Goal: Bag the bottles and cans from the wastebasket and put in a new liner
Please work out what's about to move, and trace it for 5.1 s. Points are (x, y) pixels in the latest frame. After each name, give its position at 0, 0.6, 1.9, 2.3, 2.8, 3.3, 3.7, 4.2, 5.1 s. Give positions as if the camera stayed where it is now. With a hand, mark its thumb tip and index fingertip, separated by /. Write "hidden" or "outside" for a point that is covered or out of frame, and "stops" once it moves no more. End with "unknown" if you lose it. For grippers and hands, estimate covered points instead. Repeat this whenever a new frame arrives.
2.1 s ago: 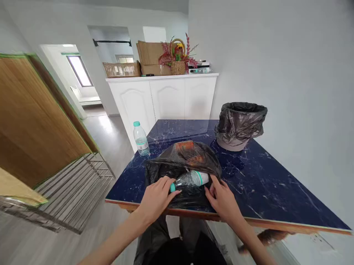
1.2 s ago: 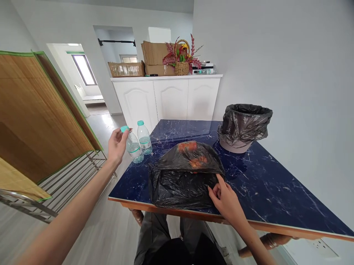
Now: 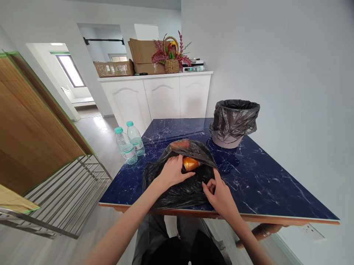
orange soda can: (190, 163) (127, 162) (120, 164) stops
orange soda can: hidden hidden hidden (179, 144) (182, 139) (166, 130) (105, 172) (109, 177) (100, 173)
loose black plastic bag: (180, 177) (180, 174) (180, 172) (179, 167) (179, 158) (183, 168) (185, 170) stops
left hand: (194, 174)/(186, 159) (135, 160)/(120, 161) (180, 178)/(185, 169) (174, 147)/(172, 145) (180, 148)/(175, 138) (159, 154)/(148, 135) (108, 174)/(92, 164) (115, 176)/(93, 164) (148, 154)/(152, 151)
right hand: (204, 183)/(210, 166) (205, 182)/(211, 166) (204, 175)/(212, 159) (198, 165)/(206, 148) (200, 151)/(204, 136) (204, 156)/(204, 147) (204, 158)/(204, 149) (204, 159)/(206, 147) (216, 165)/(221, 139)

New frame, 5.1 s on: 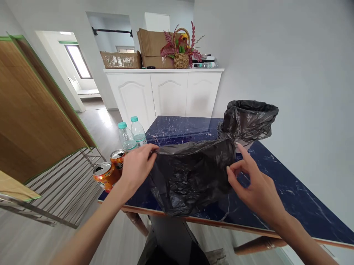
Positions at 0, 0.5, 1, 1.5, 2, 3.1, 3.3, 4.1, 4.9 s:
loose black plastic bag: (191, 175) (186, 180) (184, 183) (183, 186) (177, 216) (203, 192) (205, 189) (208, 190) (202, 186)
left hand: (153, 153)/(156, 149) (133, 151)/(135, 150) (137, 149)/(140, 150) (131, 146)/(133, 147) (138, 177)/(153, 160) (162, 163)/(173, 155) (167, 159)/(178, 145) (199, 170)/(196, 157) (166, 219)/(187, 207)
right hand: (229, 171)/(238, 143) (256, 182)/(240, 174) (201, 204)/(201, 199) (216, 208)/(213, 206) unknown

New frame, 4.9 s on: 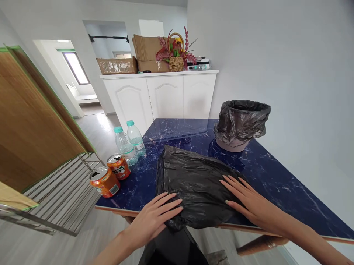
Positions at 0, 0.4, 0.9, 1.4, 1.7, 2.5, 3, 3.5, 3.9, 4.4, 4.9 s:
loose black plastic bag: (199, 188) (192, 184) (198, 181) (195, 178) (192, 176) (194, 177) (179, 190) (196, 187) (203, 186) (200, 181) (200, 182)
left hand: (164, 223)/(184, 210) (149, 188)/(157, 187) (185, 171)/(195, 159) (178, 171)/(180, 161) (165, 168)/(168, 162) (173, 164)/(167, 163) (157, 185)/(155, 179) (170, 194)/(171, 184) (201, 191)/(203, 175) (192, 189)/(197, 178) (189, 198)/(192, 191)
right hand: (228, 203)/(219, 181) (239, 203)/(232, 198) (228, 191)/(224, 176) (214, 183)/(209, 170) (215, 181)/(209, 168) (158, 224)/(155, 190) (162, 241)/(155, 229) (210, 167)/(203, 171) (208, 171)/(208, 154) (204, 202)/(198, 178) (223, 199)/(210, 186)

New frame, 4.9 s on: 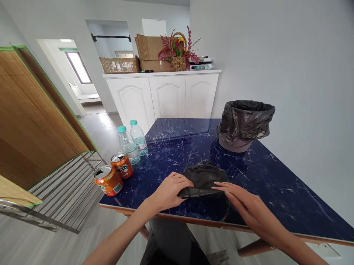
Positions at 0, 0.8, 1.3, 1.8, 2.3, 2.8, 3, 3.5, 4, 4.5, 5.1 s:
loose black plastic bag: (204, 181) (204, 186) (203, 182) (203, 182) (209, 184) (263, 176) (256, 175) (264, 176) (261, 179) stops
left hand: (192, 197)/(196, 191) (195, 186)/(203, 177) (200, 190)/(202, 176) (194, 186)/(198, 172) (184, 174)/(182, 164) (185, 177)/(184, 169) (188, 179)/(185, 170) (192, 185)/(189, 172) (186, 187)/(185, 173) (170, 183)/(171, 172) (169, 183)/(172, 172)
right hand: (227, 199)/(214, 186) (210, 186)/(200, 170) (208, 176)/(204, 166) (209, 173)/(206, 167) (216, 174)/(220, 174) (266, 161)/(269, 159) (256, 162)/(254, 155) (246, 169)/(243, 161) (228, 193)/(221, 176) (221, 200)/(214, 186) (223, 199)/(215, 189)

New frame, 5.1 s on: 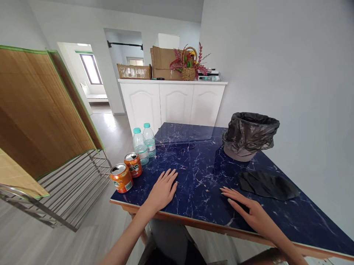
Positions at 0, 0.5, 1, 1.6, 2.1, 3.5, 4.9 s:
clear water bottle with teal cap: (149, 141) (149, 141) (149, 141) (149, 141) (149, 141) (204, 112) hidden
wastebasket with black liner: (249, 136) (249, 136) (245, 135) (213, 146) (207, 155) (219, 152) (219, 152)
left hand: (177, 183)/(180, 173) (175, 182)/(179, 173) (175, 182)/(179, 173) (175, 182)/(178, 173) (174, 182)/(177, 175) (207, 87)/(205, 75) (208, 134)/(202, 140)
right hand: (228, 201)/(220, 192) (256, 156)/(254, 147) (248, 122)/(253, 123) (228, 141)/(227, 140) (239, 154)/(239, 144) (231, 191)/(226, 192) (247, 174)/(240, 175)

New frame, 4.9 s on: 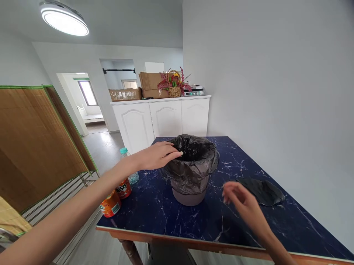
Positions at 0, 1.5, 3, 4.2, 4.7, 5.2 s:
orange soda can: (124, 189) (124, 189) (124, 189) (148, 131) (183, 159) (183, 159)
left hand: (182, 154)/(182, 158) (157, 141)/(164, 141) (204, 160)/(210, 158) (149, 139)/(142, 120) (176, 147)/(175, 139) (114, 194)/(111, 180)
right hand: (226, 187)/(224, 188) (198, 137)/(192, 144) (194, 140)/(191, 143) stops

